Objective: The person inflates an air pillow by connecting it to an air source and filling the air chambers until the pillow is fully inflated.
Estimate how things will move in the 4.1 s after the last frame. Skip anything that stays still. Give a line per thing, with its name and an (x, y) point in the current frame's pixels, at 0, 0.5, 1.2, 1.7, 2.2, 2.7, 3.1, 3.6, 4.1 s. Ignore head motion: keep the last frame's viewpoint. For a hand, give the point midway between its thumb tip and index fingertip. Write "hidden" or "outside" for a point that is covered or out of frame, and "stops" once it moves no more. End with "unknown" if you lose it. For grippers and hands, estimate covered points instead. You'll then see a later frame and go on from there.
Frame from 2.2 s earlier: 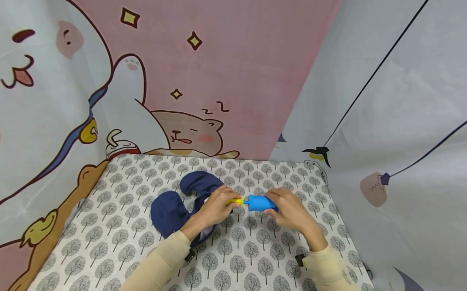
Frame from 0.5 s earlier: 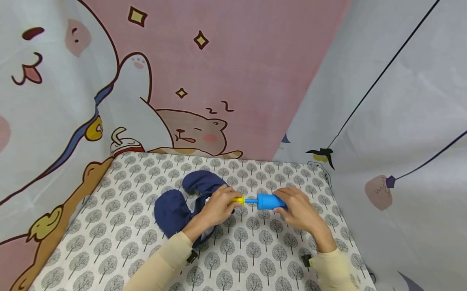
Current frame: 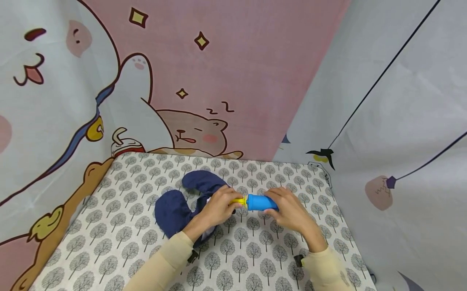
blue and yellow hand pump: (256, 202) (282, 203) (274, 202) (256, 201) (278, 203) (284, 201) (267, 202) (259, 201) (286, 200)
right hand: (270, 203) (297, 203) (288, 202) (270, 201) (292, 204) (298, 202) (280, 202) (272, 202) (300, 200)

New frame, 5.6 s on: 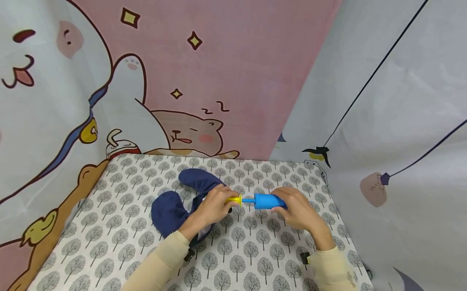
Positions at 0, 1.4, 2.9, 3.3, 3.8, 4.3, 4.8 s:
blue and yellow hand pump: (263, 201) (256, 202) (260, 200) (256, 199) (281, 201) (274, 200) (256, 199)
right hand: (276, 203) (269, 203) (273, 201) (268, 201) (295, 202) (288, 202) (268, 199)

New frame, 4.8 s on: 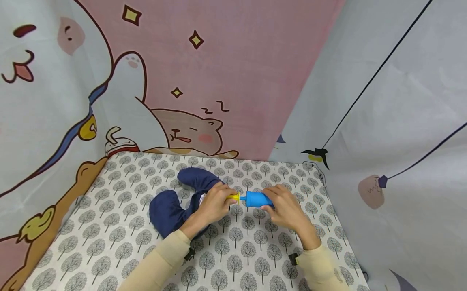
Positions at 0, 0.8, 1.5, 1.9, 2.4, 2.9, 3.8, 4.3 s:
blue and yellow hand pump: (255, 199) (277, 200) (266, 198) (251, 198) (269, 199) (283, 198) (251, 199) (276, 200)
right hand: (266, 200) (291, 200) (278, 198) (263, 198) (283, 199) (297, 199) (263, 199) (291, 201)

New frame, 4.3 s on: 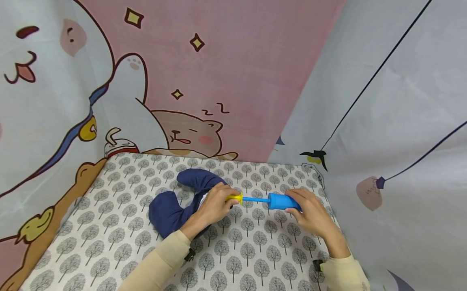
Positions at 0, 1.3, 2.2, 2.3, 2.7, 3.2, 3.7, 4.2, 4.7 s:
blue and yellow hand pump: (276, 201) (255, 203) (276, 205) (271, 204) (256, 202) (277, 203) (285, 202) (264, 201) (265, 199)
right hand: (290, 202) (268, 204) (289, 204) (284, 204) (268, 203) (290, 203) (299, 203) (276, 202) (277, 199)

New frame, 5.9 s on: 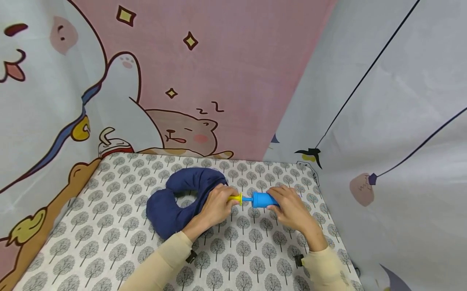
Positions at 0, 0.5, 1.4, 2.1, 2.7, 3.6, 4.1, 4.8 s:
blue and yellow hand pump: (260, 200) (258, 200) (280, 200) (255, 200) (265, 200) (277, 202) (261, 200) (266, 199)
right hand: (272, 199) (271, 201) (294, 200) (267, 201) (278, 200) (290, 202) (272, 201) (279, 199)

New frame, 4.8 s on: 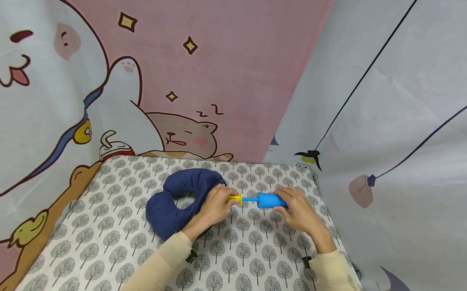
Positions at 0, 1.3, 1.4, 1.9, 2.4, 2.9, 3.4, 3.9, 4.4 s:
blue and yellow hand pump: (266, 200) (255, 200) (253, 200) (266, 200) (284, 201) (271, 202) (258, 202) (253, 202) (275, 202)
right hand: (279, 201) (266, 201) (264, 201) (279, 200) (297, 201) (282, 202) (269, 203) (264, 203) (287, 202)

